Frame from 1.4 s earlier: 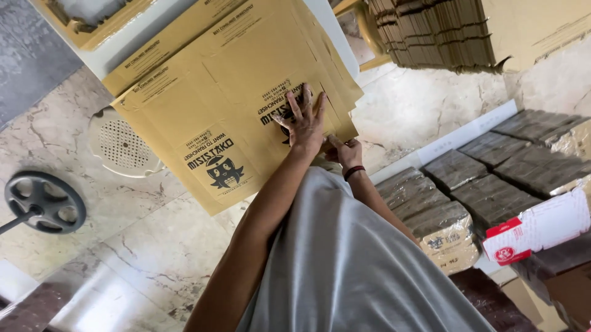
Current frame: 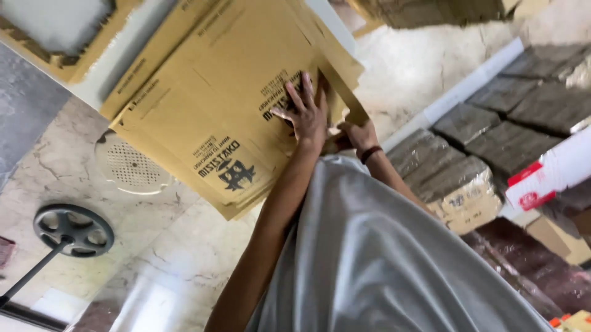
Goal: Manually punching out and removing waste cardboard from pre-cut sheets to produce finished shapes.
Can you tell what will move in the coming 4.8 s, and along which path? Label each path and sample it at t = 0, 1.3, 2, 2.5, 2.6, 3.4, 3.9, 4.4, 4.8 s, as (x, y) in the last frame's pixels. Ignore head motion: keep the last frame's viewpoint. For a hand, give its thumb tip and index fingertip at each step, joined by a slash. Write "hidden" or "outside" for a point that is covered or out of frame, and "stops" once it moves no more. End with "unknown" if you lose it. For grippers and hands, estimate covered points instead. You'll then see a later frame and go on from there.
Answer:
left hand: (315, 95)/(318, 79) (308, 41)/(264, 1) (311, 45)/(253, 13) (322, 52)/(266, 29) (316, 60)/(264, 30) (287, 78)/(273, 26) (287, 83)/(290, 27) (298, 68)/(286, 43) (269, 85)/(262, 44)
right hand: (339, 125)/(344, 119) (323, 58)/(323, 79) (319, 56)/(322, 78) (322, 47)/(322, 75) (321, 46)/(324, 74) (301, 38)/(317, 58) (291, 34)/(311, 51) (302, 28)/(319, 51) (396, 61)/(385, 64)

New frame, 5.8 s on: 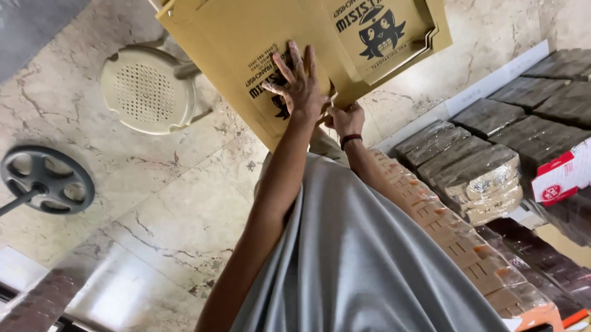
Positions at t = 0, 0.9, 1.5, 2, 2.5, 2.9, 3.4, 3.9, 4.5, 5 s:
printed die-cut cardboard sheet: (303, 32) (307, 41) (302, 32) (296, 9) outside outside (290, 4) (270, 17) (263, 8) (263, 20)
left hand: (323, 100)/(306, 44) (301, 104)/(289, 50) (303, 116)/(289, 60) (243, 115)/(240, 117) (248, 92)/(256, 105) (226, 100)/(252, 107) (231, 96)/(253, 102) (231, 87)/(253, 92) (222, 73)/(246, 87) (215, 97)/(239, 104)
right hand: (329, 111)/(334, 106) (291, 135)/(287, 140) (285, 133)/(279, 148) (293, 160)/(307, 162) (257, 97)/(285, 98) (252, 99)/(278, 107) (240, 92)/(266, 89) (206, 97)/(242, 97) (206, 81)/(230, 96) (205, 92)/(230, 110)

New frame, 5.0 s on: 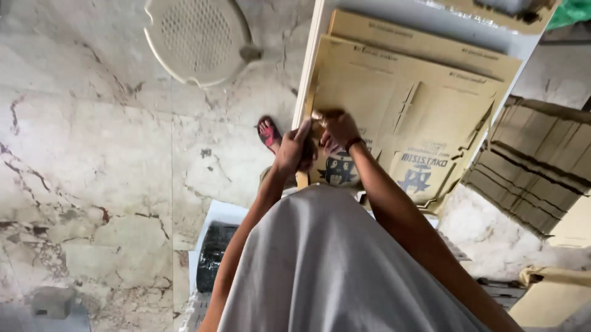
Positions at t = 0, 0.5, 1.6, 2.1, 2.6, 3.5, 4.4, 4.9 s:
printed die-cut cardboard sheet: (400, 122) (411, 115) (405, 129) (401, 140) (410, 118) (409, 120) (404, 117) (410, 114)
left hand: (305, 120)/(313, 137) (326, 104)/(338, 122) (322, 180)/(319, 181) (320, 180)/(321, 176) (388, 122)/(388, 93) (367, 187)/(350, 186) (361, 119)/(390, 80) (357, 124)/(387, 80)
right hand: (314, 120)/(316, 146) (313, 86)/(318, 99) (398, 179)/(400, 189) (396, 164)/(398, 184) (389, 164)/(382, 162) (397, 136)/(376, 148) (401, 137)/(391, 150) (412, 144)/(402, 156)

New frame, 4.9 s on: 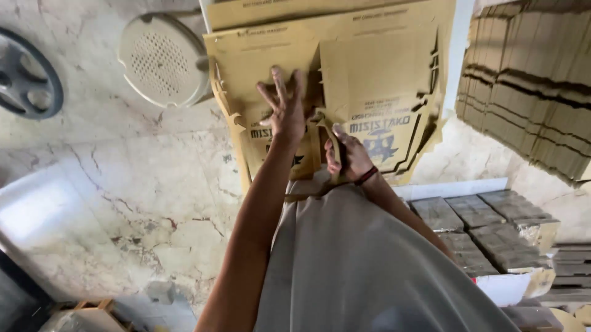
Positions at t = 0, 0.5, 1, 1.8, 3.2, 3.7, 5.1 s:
printed die-cut cardboard sheet: (331, 100) (323, 101) (325, 109) (330, 100) (324, 103) (329, 100) (322, 117)
left hand: (288, 123)/(297, 73) (307, 111)/(296, 70) (332, 132)/(322, 130) (332, 112)/(342, 124) (328, 110)/(342, 120) (356, 120)/(355, 143) (262, 72)/(251, 55)
right hand: (337, 132)/(325, 147) (318, 129)/(312, 140) (336, 152)/(343, 154) (340, 117)/(356, 134) (337, 104)/(342, 126) (322, 92)/(331, 95) (318, 182)/(321, 176)

